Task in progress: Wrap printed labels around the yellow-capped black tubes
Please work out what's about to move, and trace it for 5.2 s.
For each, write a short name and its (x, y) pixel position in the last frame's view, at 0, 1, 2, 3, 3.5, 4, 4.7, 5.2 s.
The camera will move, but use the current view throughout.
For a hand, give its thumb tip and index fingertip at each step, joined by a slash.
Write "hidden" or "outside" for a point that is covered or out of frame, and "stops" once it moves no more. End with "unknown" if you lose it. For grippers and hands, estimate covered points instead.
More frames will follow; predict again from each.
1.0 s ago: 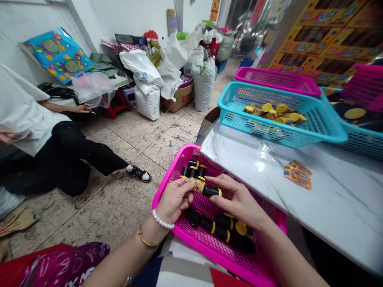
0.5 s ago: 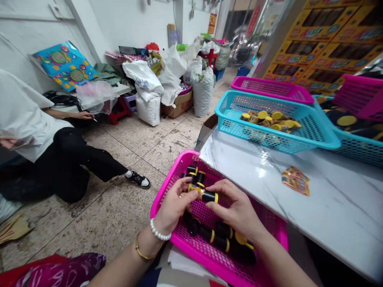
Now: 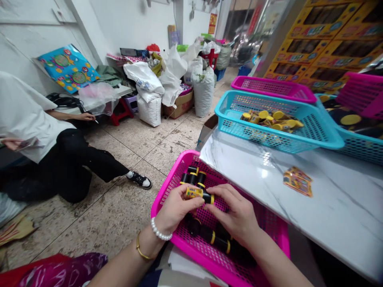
yellow-capped black tube: (206, 198) (207, 204) (206, 211) hidden hidden hidden hidden hidden
yellow printed label sleeve: (194, 193) (203, 201) (206, 211) hidden hidden hidden hidden hidden
yellow printed label sleeve: hidden hidden hidden hidden hidden (209, 196) (237, 180) (258, 186)
yellow printed label sleeve: hidden hidden hidden hidden hidden hidden (232, 189) (236, 169)
left hand: (208, 201)/(204, 193) (208, 196)/(205, 204) (206, 194)/(203, 207) unknown
right hand: (209, 203)/(207, 193) (210, 205)/(206, 193) (212, 213)/(209, 208) (300, 178)/(300, 181) (298, 180)/(296, 181) (216, 208)/(213, 201) (242, 178)/(240, 182) (266, 181)/(268, 202)

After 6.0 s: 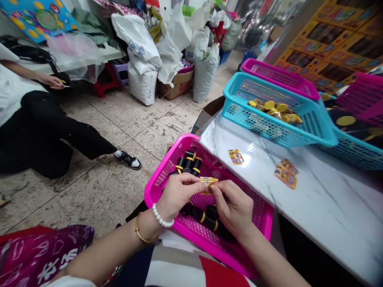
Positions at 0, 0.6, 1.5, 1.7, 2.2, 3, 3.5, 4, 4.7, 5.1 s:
yellow printed label sleeve: (208, 183) (191, 173) (200, 179) (200, 179) (200, 179) (200, 181) (198, 183) (202, 189) (207, 190) (257, 147)
yellow-capped black tube: hidden hidden (213, 181) (216, 179) (215, 181) (205, 186) (202, 185) (205, 192) (207, 192) (257, 147)
left hand: (208, 182)/(207, 183) (190, 169)/(185, 170) (196, 176)/(196, 176) (196, 175)/(195, 177) (195, 174)/(196, 176) (209, 187)/(205, 182) (207, 185)/(208, 180) (209, 181)/(205, 185) (211, 178)/(205, 192) (219, 221)/(219, 211)
right hand: (213, 187)/(210, 192) (196, 164)/(196, 162) (216, 182)/(216, 177) (216, 184)/(221, 177) (216, 182)/(218, 178) (211, 194)/(209, 182) (208, 193)/(208, 183) (210, 195)/(209, 187) (211, 198)/(211, 191) (258, 145)/(258, 134)

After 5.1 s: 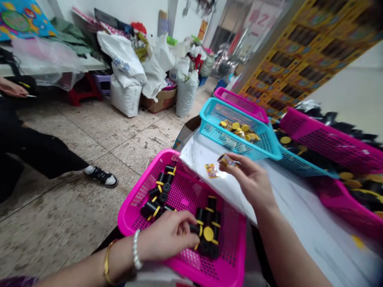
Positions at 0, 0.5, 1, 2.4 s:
yellow printed label sleeve: (211, 170) (210, 167) (183, 189) (179, 193)
left hand: (197, 237)/(198, 227) (196, 249)/(197, 250) (183, 191)/(182, 190) (176, 192)/(171, 197)
right hand: (227, 161)/(226, 151) (212, 169)/(211, 164) (187, 192)/(188, 179) (192, 185)/(191, 191)

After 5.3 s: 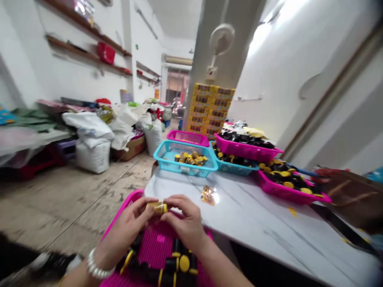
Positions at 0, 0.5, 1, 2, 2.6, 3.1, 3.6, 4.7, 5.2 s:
yellow printed label sleeve: (157, 208) (147, 229) (142, 248) (143, 240) (143, 242) (184, 155) hidden hidden hidden
yellow-capped black tube: (160, 208) (151, 232) (144, 250) (146, 243) (146, 244) (184, 155) hidden hidden hidden
yellow printed label sleeve: hidden hidden hidden hidden hidden hidden (206, 195) (157, 245) (156, 231)
left hand: (158, 209)/(161, 206) (141, 237)/(146, 237) unknown
right hand: (160, 220)/(162, 207) (145, 249)/(146, 232) (143, 254)/(150, 245) (148, 244)/(148, 241) (144, 256)/(142, 241) (196, 159)/(196, 152) (209, 198)/(209, 200) (155, 239)/(158, 240) (157, 227)/(159, 239)

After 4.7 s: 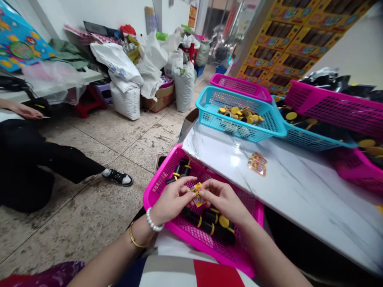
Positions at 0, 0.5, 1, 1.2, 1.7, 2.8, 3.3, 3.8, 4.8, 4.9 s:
yellow printed label sleeve: (199, 195) (199, 183) (189, 188) (184, 180) (186, 187) (187, 181) (190, 183) stops
yellow-capped black tube: hidden hidden hidden hidden (185, 209) (199, 183) (202, 185) stops
left hand: (198, 194)/(199, 180) (188, 184)/(191, 188) (188, 186)/(185, 187) (182, 180)/(177, 183) (186, 183)/(185, 185) (185, 178)/(185, 179) (187, 180)/(187, 181) (193, 187)/(191, 183) (190, 184)/(186, 181) (186, 182)/(182, 179)
right hand: (199, 191)/(200, 191) (202, 181)/(202, 191) (193, 190)/(190, 192) (190, 191)/(188, 195) (189, 215)/(184, 207) (201, 184)/(199, 179) (197, 188)/(205, 180) (197, 190)/(204, 181) (201, 185)/(206, 181) (201, 184)/(206, 181)

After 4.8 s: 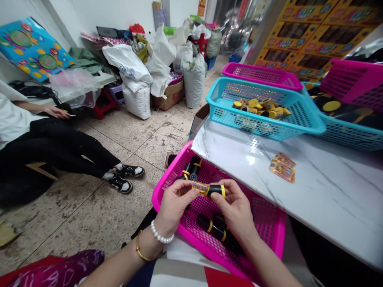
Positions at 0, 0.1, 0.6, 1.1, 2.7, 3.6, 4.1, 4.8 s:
yellow printed label sleeve: (200, 188) (201, 187) (198, 190) (195, 190) (225, 176) hidden hidden hidden
yellow-capped black tube: (216, 191) (216, 190) (214, 191) (208, 194) (226, 179) hidden hidden hidden
yellow printed label sleeve: hidden hidden hidden hidden hidden (282, 160) (210, 197) (209, 195)
left hand: (199, 189)/(195, 185) (194, 187)/(190, 183) (201, 193)/(203, 194) (198, 189)/(199, 185) (209, 201)/(206, 188) unknown
right hand: (211, 191)/(217, 186) (212, 191)/(218, 186) (210, 193)/(216, 188) (202, 201)/(208, 188) (237, 181)/(235, 174) (287, 166)/(286, 168) (214, 194)/(215, 188) (216, 193)/(215, 200)

